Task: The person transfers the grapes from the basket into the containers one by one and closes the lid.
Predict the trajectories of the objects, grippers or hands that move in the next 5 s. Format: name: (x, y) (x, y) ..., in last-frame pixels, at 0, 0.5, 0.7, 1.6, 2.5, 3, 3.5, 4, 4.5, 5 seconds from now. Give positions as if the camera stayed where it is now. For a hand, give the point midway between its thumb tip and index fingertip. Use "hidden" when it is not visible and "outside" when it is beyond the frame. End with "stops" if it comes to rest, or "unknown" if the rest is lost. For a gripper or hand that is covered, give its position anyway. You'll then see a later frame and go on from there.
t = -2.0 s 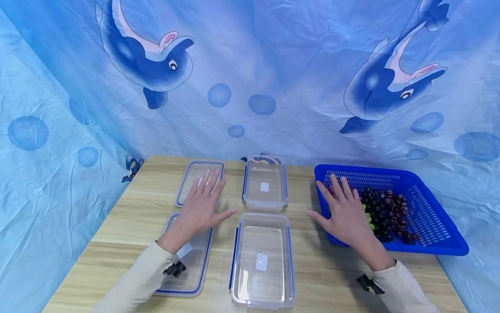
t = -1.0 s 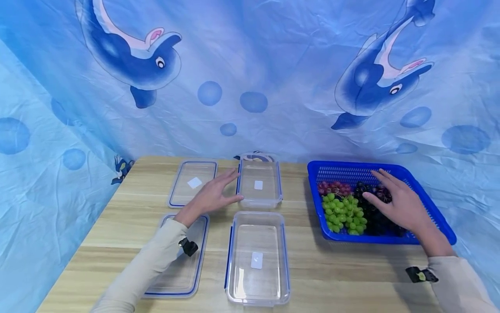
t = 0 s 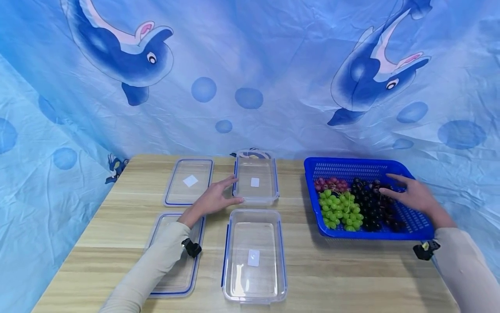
dark red grape bunch: (387, 207) (387, 207) (387, 207) (385, 206) (384, 205) (386, 199) (388, 184) (379, 169) (340, 157) (306, 155)
right hand: (383, 183) (381, 186) (380, 187) (384, 192) (387, 191) (395, 186) (403, 175) (398, 156) (362, 140) (320, 135)

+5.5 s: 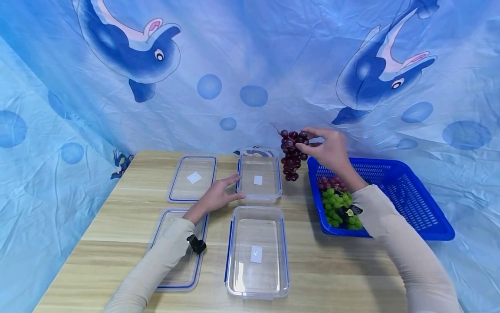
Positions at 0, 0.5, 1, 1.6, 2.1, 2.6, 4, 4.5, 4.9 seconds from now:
dark red grape bunch: (293, 153) (273, 156) (259, 163) (256, 168) (255, 168) (252, 170) stops
right hand: (296, 136) (275, 140) (258, 148) (254, 153) (255, 152) (252, 157) (253, 161) (262, 152) (296, 144)

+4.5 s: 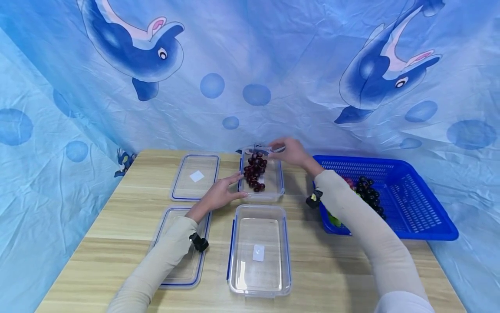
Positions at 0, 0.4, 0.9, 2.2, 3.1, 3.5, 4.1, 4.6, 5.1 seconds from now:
black grape bunch: (370, 195) (370, 195) (370, 195) (370, 195) (373, 202) (374, 202) (379, 198) (381, 178) (361, 161)
right hand: (265, 151) (298, 143) (352, 160) (368, 193) (368, 193) (371, 193) (381, 187) (385, 170) (365, 151)

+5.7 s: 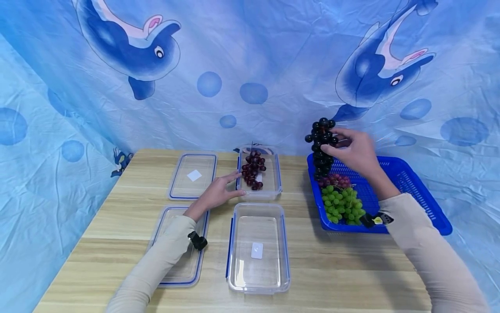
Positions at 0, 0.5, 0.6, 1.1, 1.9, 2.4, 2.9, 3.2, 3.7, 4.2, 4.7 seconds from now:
black grape bunch: (323, 147) (295, 148) (289, 148) (267, 157) (268, 167) (267, 167) (267, 170) (265, 171) (265, 172) stops
left hand: (239, 183) (239, 183) (239, 184) (238, 183) (239, 184) (238, 184) (239, 183) (239, 184) (239, 184) (217, 164) (180, 154)
right hand: (324, 137) (295, 136) (289, 138) (267, 147) (265, 160) (263, 161) (262, 164) (263, 170) (264, 162) (259, 154) (234, 155)

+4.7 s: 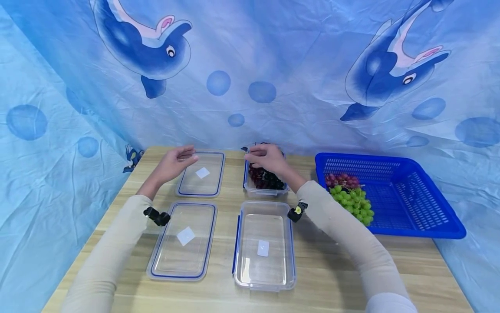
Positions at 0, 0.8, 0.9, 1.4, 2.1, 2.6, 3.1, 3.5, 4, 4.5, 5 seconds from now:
small clear lid with blue seal: (202, 174) (202, 174) (202, 174) (202, 174) (200, 171) (206, 161) (231, 152) (254, 143) (267, 135) (271, 133) (273, 144)
left hand: (190, 152) (179, 165) (178, 166) (176, 170) (174, 170) (179, 162) (204, 152) (226, 145) (240, 140) stops
right hand: (242, 153) (214, 169) (213, 171) (213, 173) (214, 174) (222, 164) (249, 155) (271, 148) (285, 141) (288, 140) (289, 143)

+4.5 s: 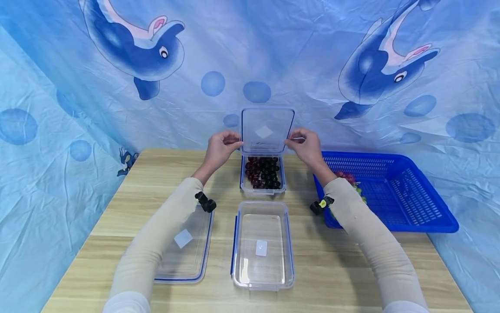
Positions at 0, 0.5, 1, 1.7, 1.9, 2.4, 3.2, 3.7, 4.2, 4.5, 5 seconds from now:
small clear lid with blue seal: (266, 132) (268, 143) (266, 148) (265, 155) (264, 155) (263, 157) (263, 164) stops
left hand: (237, 141) (235, 141) (236, 143) (241, 150) (241, 152) (240, 154) (241, 160) (241, 162) stops
right hand: (283, 139) (284, 142) (284, 143) (280, 147) (278, 150) (275, 154) (275, 160) (274, 163) (274, 165) stops

